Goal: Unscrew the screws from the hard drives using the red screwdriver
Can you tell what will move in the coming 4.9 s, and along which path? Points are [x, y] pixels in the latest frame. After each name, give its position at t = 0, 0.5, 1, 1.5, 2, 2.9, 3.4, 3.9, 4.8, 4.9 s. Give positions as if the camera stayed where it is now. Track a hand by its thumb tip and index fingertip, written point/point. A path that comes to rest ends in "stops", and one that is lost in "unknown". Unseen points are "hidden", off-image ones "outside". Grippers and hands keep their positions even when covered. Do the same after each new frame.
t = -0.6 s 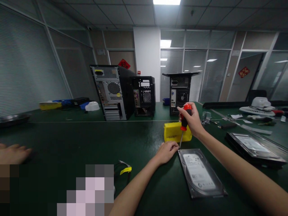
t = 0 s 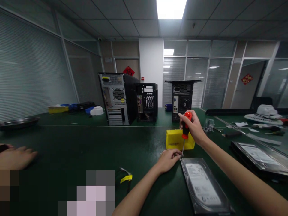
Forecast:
left hand: [180, 156]/[183, 155] [181, 153]/[183, 158] [181, 155]/[183, 156] [181, 155]/[184, 156] [180, 156]/[184, 157] [180, 162]/[184, 155] [180, 159]/[185, 157] [179, 158]/[185, 153] [181, 156]/[185, 155] [181, 156]/[184, 155]
right hand: [183, 116]/[185, 114] [180, 118]/[183, 114] [182, 116]/[183, 115] [180, 115]/[182, 116] [183, 116]/[180, 116] [184, 117]/[179, 115] [185, 116]/[180, 108] [184, 115]/[178, 110] [180, 116]/[180, 117] [180, 116]/[182, 116]

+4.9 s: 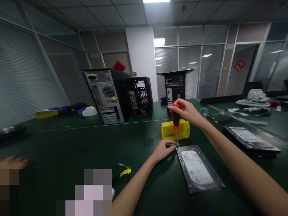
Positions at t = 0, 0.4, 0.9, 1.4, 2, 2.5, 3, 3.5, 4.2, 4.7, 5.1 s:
right hand: [171, 109]/[173, 109] [172, 107]/[170, 109] [172, 110]/[173, 110] [174, 106]/[167, 106] [173, 108]/[171, 107] [173, 108]/[167, 104] [176, 105]/[170, 107] [172, 109]/[171, 108] [170, 111]/[171, 110] [172, 110]/[172, 111] [173, 108]/[172, 110]

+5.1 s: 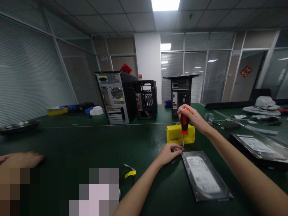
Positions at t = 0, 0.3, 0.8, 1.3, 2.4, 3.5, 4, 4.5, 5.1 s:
red and black screwdriver: [184, 129] [183, 129] [183, 129] [214, 111] hidden hidden hidden hidden hidden
right hand: [182, 111]/[179, 113] [180, 113]/[180, 114] [181, 114]/[178, 114] [210, 90]/[207, 89] [181, 137]/[182, 137] [207, 148]/[204, 150] [206, 150]/[203, 151] [207, 150]/[204, 152] [209, 152]/[203, 152]

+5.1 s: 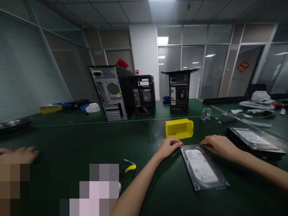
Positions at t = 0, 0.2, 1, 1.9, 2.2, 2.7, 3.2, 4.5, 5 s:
right hand: [206, 145]/[200, 145] [206, 145]/[200, 146] [207, 145]/[200, 144] [204, 143]/[202, 144] [203, 145]/[202, 145] [203, 143]/[200, 144] [204, 144]/[201, 145] [210, 93]/[208, 86] [205, 97]/[203, 91]

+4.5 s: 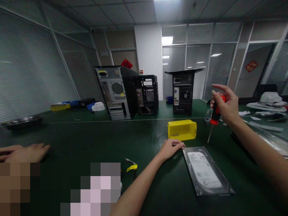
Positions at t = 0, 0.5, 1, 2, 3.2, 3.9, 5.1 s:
red and black screwdriver: [215, 118] [210, 120] [210, 120] [206, 122] [207, 122] stops
right hand: [215, 94]/[214, 86] [210, 98]/[208, 91] [209, 98]/[207, 92] [202, 105]/[196, 103] [205, 107]/[201, 105] [206, 106]/[204, 98] [205, 104]/[202, 106]

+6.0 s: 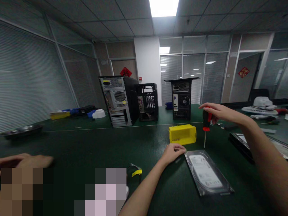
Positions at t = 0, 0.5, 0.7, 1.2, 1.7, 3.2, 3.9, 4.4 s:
left hand: [186, 151]/[186, 150] [186, 150]/[187, 150] [187, 151]/[187, 150] [187, 150]/[187, 150] [185, 149]/[186, 149] [181, 142]/[182, 150] [183, 145]/[182, 145] [178, 149]/[179, 152]
right hand: [205, 109]/[201, 109] [206, 109]/[208, 115] [205, 111]/[204, 110] [207, 111]/[204, 110] [207, 110]/[209, 113] [205, 111]/[203, 110] [205, 110]/[207, 112] [206, 111]/[208, 113]

